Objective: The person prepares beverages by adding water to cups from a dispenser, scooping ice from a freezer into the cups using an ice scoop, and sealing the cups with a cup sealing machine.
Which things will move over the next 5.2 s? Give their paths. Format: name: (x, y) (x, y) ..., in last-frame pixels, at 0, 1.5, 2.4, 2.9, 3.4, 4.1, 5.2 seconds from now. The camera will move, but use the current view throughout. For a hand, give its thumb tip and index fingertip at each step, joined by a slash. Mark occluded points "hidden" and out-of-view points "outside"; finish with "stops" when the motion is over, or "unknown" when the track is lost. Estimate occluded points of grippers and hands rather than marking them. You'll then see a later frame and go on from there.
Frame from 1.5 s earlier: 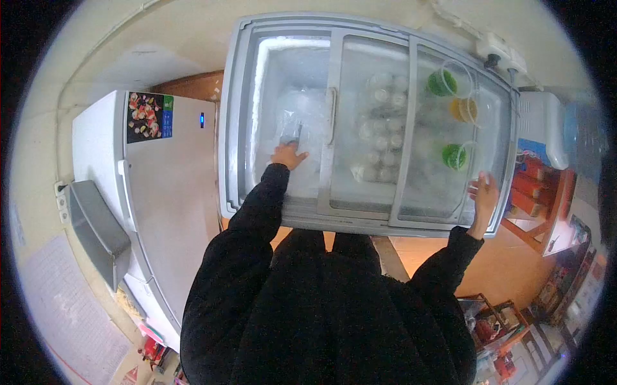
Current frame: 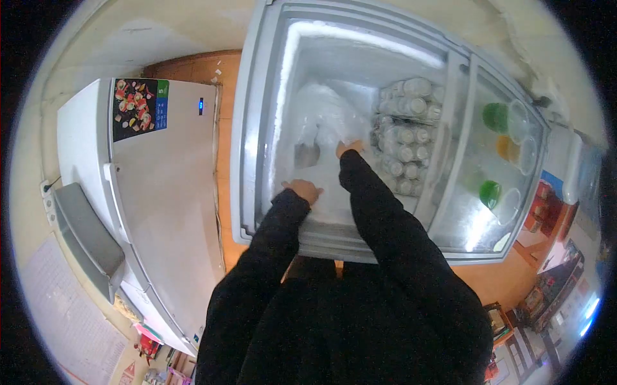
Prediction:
left hand: (321, 191)/(309, 191) (247, 198)/(229, 185) stops
right hand: (328, 144)/(332, 144) (301, 105)/(300, 103) (292, 107)/(294, 108) (297, 113)/(299, 115) (299, 106)/(301, 107) (303, 104)/(305, 105) (307, 102)/(309, 104)

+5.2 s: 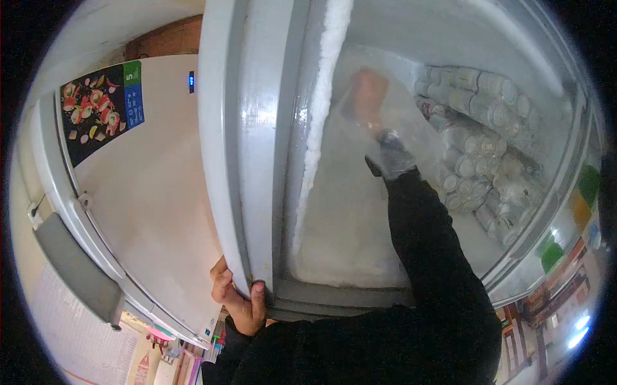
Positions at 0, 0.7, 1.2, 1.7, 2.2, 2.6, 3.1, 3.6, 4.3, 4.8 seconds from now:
metal ice scoop: hidden hidden hidden (351, 157) (348, 186) (466, 281) hidden hidden hidden hidden
left hand: (261, 286)/(223, 271) (259, 284)/(224, 275) (261, 286)/(222, 271) (259, 281)/(226, 271) (259, 291)/(227, 277) outside unknown
right hand: (347, 86)/(349, 88) (346, 94)/(348, 90) (369, 165)/(368, 157) (356, 131)/(356, 118) (384, 149)/(391, 153) (549, 257)/(536, 273) unknown

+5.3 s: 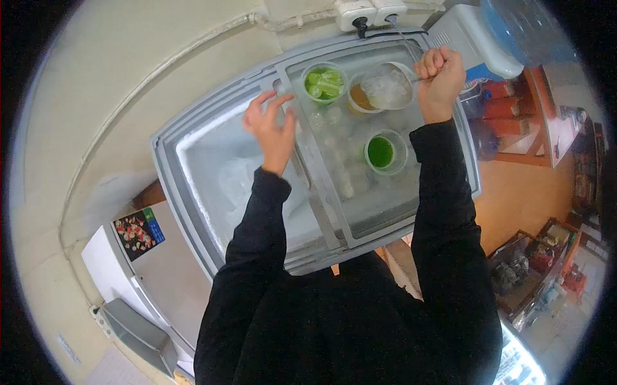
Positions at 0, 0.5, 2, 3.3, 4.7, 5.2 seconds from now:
metal ice scoop: (390, 85) (202, 200) hidden (247, 216) (403, 82) (207, 204)
left hand: (292, 112)/(292, 100) (224, 242)/(214, 239) (255, 249)/(247, 239) (216, 237)/(213, 235) (369, 115)/(356, 81) (233, 247)/(222, 234)
right hand: (443, 47)/(442, 65) (204, 177)/(215, 186) (247, 195)/(250, 195) (246, 178)/(250, 184) (460, 47)/(453, 61) (211, 190)/(224, 196)

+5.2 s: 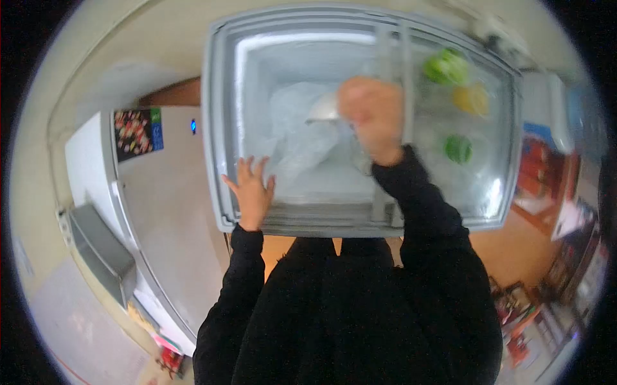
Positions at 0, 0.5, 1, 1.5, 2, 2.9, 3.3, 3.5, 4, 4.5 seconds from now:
metal ice scoop: (328, 109) (273, 114) hidden hidden hidden hidden (283, 150) (278, 154) (369, 156) (505, 176)
left hand: (270, 180)/(264, 160) (257, 200)/(247, 183) (263, 214)/(252, 197) (266, 217)/(253, 205) (258, 210)/(253, 201) (264, 211)/(253, 196) (262, 186)/(250, 172) (258, 183)/(246, 169) (262, 159)/(266, 134) (498, 159)/(500, 135)
right hand: (354, 94)/(358, 111) (268, 121)/(272, 123) (283, 121)/(288, 123) (287, 121)/(292, 123) (286, 121)/(290, 123) (301, 153)/(306, 157) (288, 123)/(292, 128) (297, 115)/(300, 122) (463, 145)/(458, 161) (544, 211)/(536, 216)

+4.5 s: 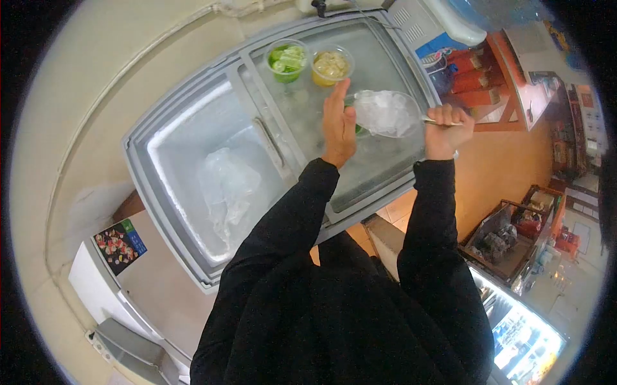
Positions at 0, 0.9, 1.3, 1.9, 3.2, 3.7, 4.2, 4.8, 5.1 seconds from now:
metal ice scoop: (391, 114) (409, 111) (371, 121) (180, 207) (219, 216) (254, 171) (377, 63) (390, 68) (388, 64)
left hand: (351, 108)/(348, 83) (336, 108)/(340, 92) (244, 169)/(241, 157) (196, 270)/(182, 264) (197, 264)/(185, 259) (188, 214)/(179, 208) (324, 65)/(324, 53) (332, 67)/(332, 59) (330, 66)/(329, 59)
right hand: (463, 112)/(457, 123) (462, 97)/(450, 115) (441, 112)/(425, 129) (182, 189)/(195, 196) (220, 176)/(223, 182) (340, 134)/(340, 149) (446, 67)/(441, 74) (455, 75)/(451, 82) (455, 69)/(451, 75)

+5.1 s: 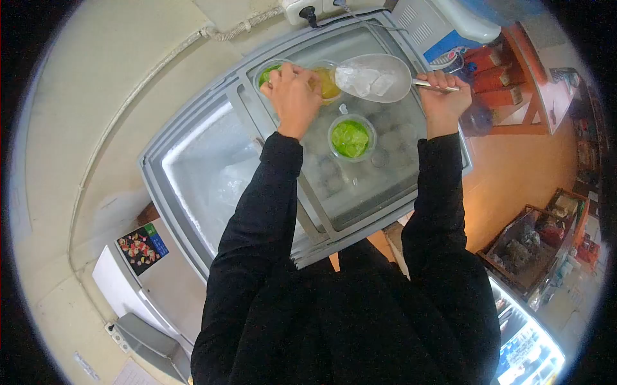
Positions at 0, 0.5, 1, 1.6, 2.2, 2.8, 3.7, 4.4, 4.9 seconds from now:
metal ice scoop: (380, 78) (380, 79) (399, 110) (414, 127) (414, 128) (376, 78) (358, 58) (211, 228) hidden
sliding glass freezer lid with handle: (339, 127) (339, 127) (339, 127) (339, 127) (339, 127) (339, 127) (339, 127) (339, 127) (279, 166)
left hand: (317, 86)/(315, 79) (357, 95)/(355, 78) (361, 133)/(355, 119) (347, 142)/(349, 128) (341, 137)/(351, 125) (346, 141)/(349, 127) (279, 163)/(280, 153) (273, 185)/(270, 174) (224, 214)/(220, 208)
right hand: (457, 77)/(453, 85) (454, 81)/(451, 88) (477, 114)/(473, 123) (489, 138)/(483, 147) (488, 137)/(482, 147) (455, 64)/(450, 75) (456, 41)/(446, 56) (195, 201)/(203, 208) (346, 116)/(362, 97)

